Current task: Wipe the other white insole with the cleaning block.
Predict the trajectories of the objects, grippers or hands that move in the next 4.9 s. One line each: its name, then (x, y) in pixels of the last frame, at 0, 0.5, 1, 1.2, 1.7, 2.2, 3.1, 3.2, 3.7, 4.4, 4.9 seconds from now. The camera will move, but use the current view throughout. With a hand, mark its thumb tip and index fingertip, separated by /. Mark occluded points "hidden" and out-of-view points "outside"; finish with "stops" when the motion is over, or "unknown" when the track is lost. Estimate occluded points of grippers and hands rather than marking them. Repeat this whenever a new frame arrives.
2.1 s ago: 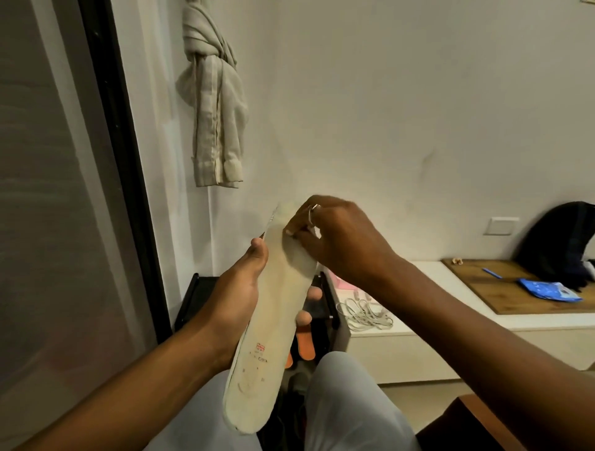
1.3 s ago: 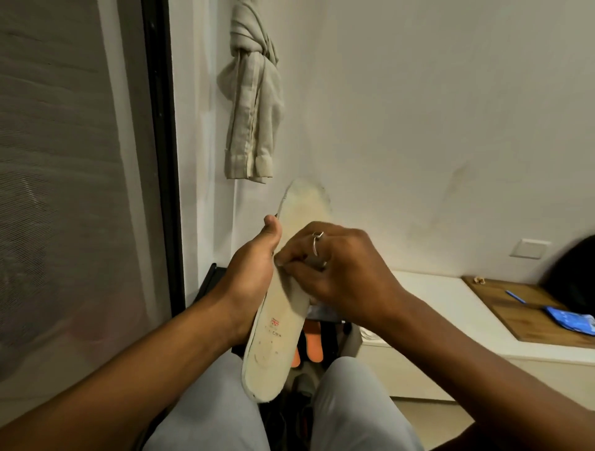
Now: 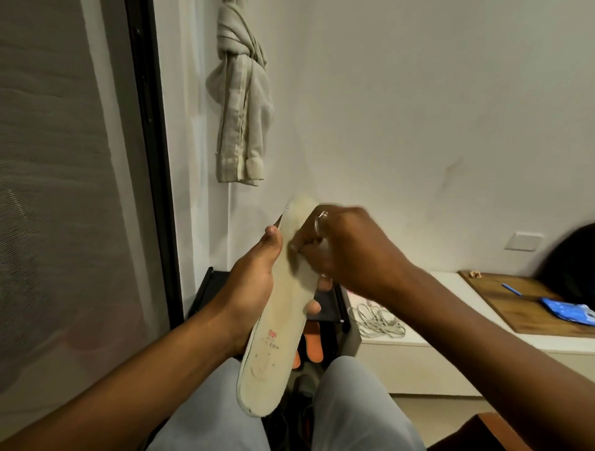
white insole: (282, 305) (280, 303) (274, 300) (285, 304) (285, 303) (283, 302) (278, 255) (277, 251) (277, 250) (274, 247) (278, 254)
left hand: (280, 223)/(326, 239) (278, 222)/(320, 239) (272, 221)/(314, 242) (278, 224)/(326, 250) (280, 223)/(327, 248) (278, 224)/(323, 245) (261, 219)/(304, 236) (261, 218)/(304, 232) (260, 219)/(303, 234) (256, 216)/(298, 230) (266, 215)/(307, 224)
right hand: (307, 246)/(294, 249) (293, 255)/(282, 251) (281, 268)/(273, 262) (310, 220)/(302, 218) (308, 225)/(299, 224) (306, 228)/(296, 223) (272, 292)/(261, 286) (276, 275)/(267, 273) (278, 278)/(270, 274) (273, 266)/(268, 260) (278, 243)/(276, 237)

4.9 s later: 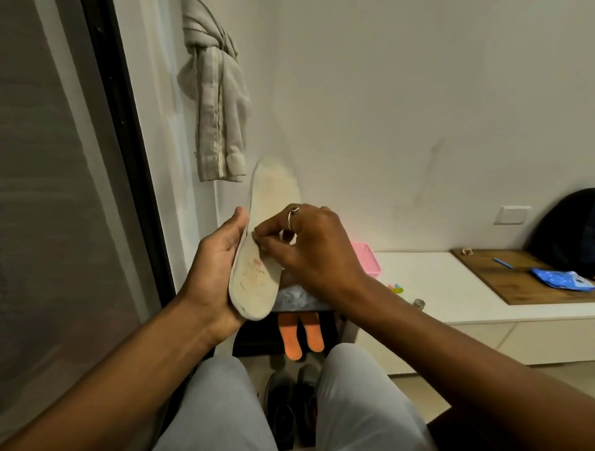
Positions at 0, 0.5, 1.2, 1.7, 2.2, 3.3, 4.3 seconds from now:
white insole: (260, 249) (267, 222) (254, 224) (258, 226) (258, 226) (248, 287) (259, 285)
small whitish cleaning block: hidden (256, 250) (243, 279) (248, 277) (247, 280) (248, 271) (257, 260)
left hand: (245, 210)/(288, 216) (239, 216)/(284, 218) (229, 211)/(275, 216) (238, 214)/(279, 215) (235, 212)/(279, 215) (240, 211)/(283, 230) (246, 216)/(287, 230)
right hand: (261, 237)/(258, 231) (257, 249)/(253, 242) (242, 280)/(258, 275) (249, 279)/(265, 276) (245, 283)/(269, 280) (250, 270)/(273, 260) (263, 257)/(284, 254)

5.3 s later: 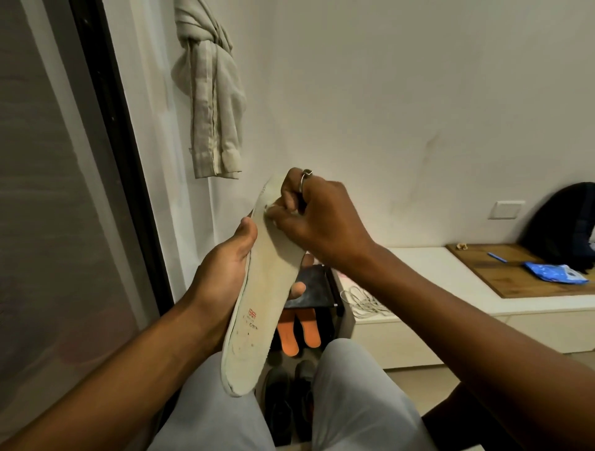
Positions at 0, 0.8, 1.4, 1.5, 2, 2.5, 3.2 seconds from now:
white insole: (265, 286) (262, 283) (256, 279) (254, 279) (244, 277) (243, 259) (239, 262)
small whitish cleaning block: (271, 210) (277, 229) (263, 244) (257, 254) (245, 265) (238, 274) (230, 302)
left hand: (253, 214)/(294, 229) (249, 217)/(286, 221) (244, 214)/(285, 222) (242, 216)/(285, 226) (233, 210)/(278, 225) (224, 205)/(273, 222) (213, 203)/(265, 226)
right hand: (271, 207)/(293, 208) (278, 227)/(295, 226) (267, 244)/(288, 238) (261, 252)/(284, 246) (255, 261)/(284, 260) (245, 270)/(276, 278) (235, 294)/(272, 295)

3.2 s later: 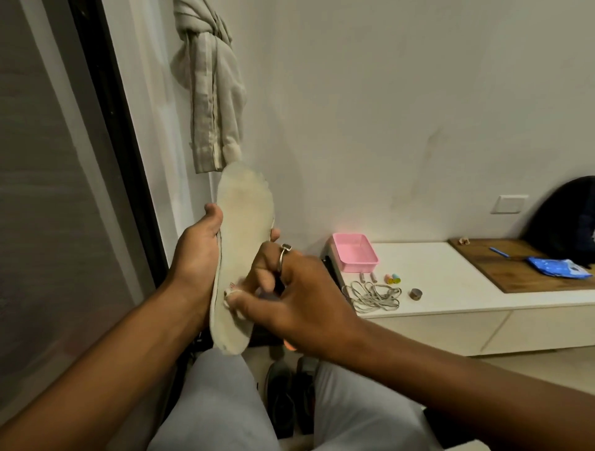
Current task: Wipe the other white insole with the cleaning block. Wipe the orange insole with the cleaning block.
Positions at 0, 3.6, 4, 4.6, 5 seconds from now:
white insole: (241, 257) (256, 336) stops
small whitish cleaning block: (232, 297) (294, 267) (296, 268) (293, 241) (262, 220)
orange insole: (289, 347) hidden (291, 325) (280, 286) (278, 243)
right hand: (237, 288)/(274, 289) (297, 268)/(301, 264) (299, 270)/(302, 265) (298, 239)/(298, 231) (266, 218)/(261, 219)

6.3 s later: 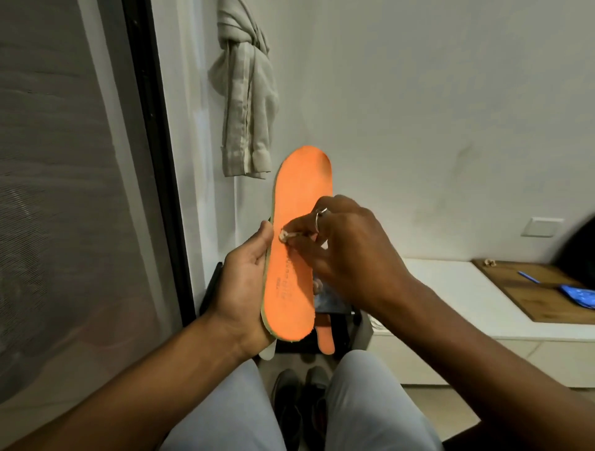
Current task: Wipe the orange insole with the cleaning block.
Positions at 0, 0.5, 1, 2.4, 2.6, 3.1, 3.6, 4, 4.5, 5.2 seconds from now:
small whitish cleaning block: (287, 236) (288, 241) (268, 260) (261, 268) (267, 281) (276, 276) (282, 270) (279, 286) (283, 280) (261, 268)
orange insole: (293, 247) (292, 248) (282, 234) (279, 231) (278, 233) (285, 239) (287, 240) (288, 238) (288, 240) (280, 232)
left hand: (267, 223)/(314, 229) (267, 220)/(314, 228) (254, 214)/(307, 224) (254, 212)/(308, 225) (251, 211)/(303, 221) (266, 218)/(322, 230) (268, 218)/(323, 231) (267, 218)/(322, 232) (268, 219)/(320, 234) (258, 212)/(315, 226)
right hand: (293, 238)/(284, 229) (293, 242)/(285, 233) (274, 262)/(264, 250) (269, 275)/(263, 269) (272, 282)/(268, 279) (283, 277)/(279, 273) (288, 270)/(284, 265) (288, 286)/(282, 282) (289, 280)/(288, 280) (271, 273)/(266, 271)

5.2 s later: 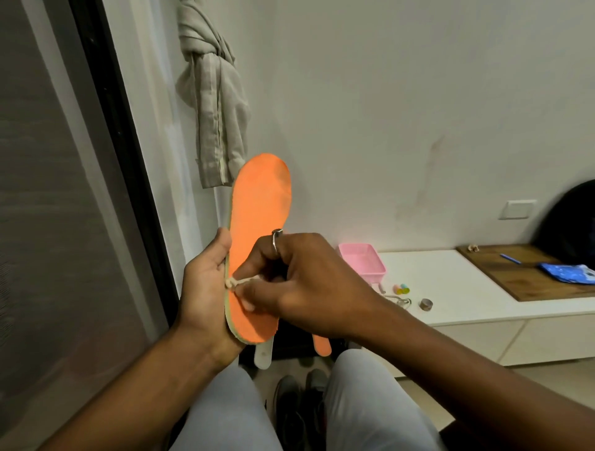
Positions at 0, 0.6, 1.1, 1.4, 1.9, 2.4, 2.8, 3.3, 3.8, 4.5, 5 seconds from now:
small whitish cleaning block: (235, 283) (246, 308) (250, 310) (238, 294) (235, 293) (243, 295) (278, 250) (283, 231) (281, 224) (266, 243) (247, 268)
orange insole: (253, 244) (252, 243) (254, 245) (250, 244) (246, 244) (259, 251) (283, 276) (288, 278) (291, 280) (279, 291) (260, 314)
left hand: (229, 226)/(288, 234) (228, 224)/(284, 233) (229, 228)/(289, 232) (225, 226)/(283, 236) (218, 223)/(277, 230) (239, 232)/(295, 245) (264, 240)/(308, 250) (273, 242)/(318, 258) (273, 241)/(321, 264) (257, 230)/(306, 238) (235, 229)/(289, 245)
right hand: (245, 287)/(241, 286) (255, 309)/(253, 308) (260, 309)/(258, 306) (246, 296)/(244, 296) (242, 295)/(237, 295) (252, 298)/(248, 294) (284, 251)/(281, 251) (289, 234)/(287, 233) (290, 225)/(286, 223) (276, 245)/(270, 242) (258, 270)/(252, 261)

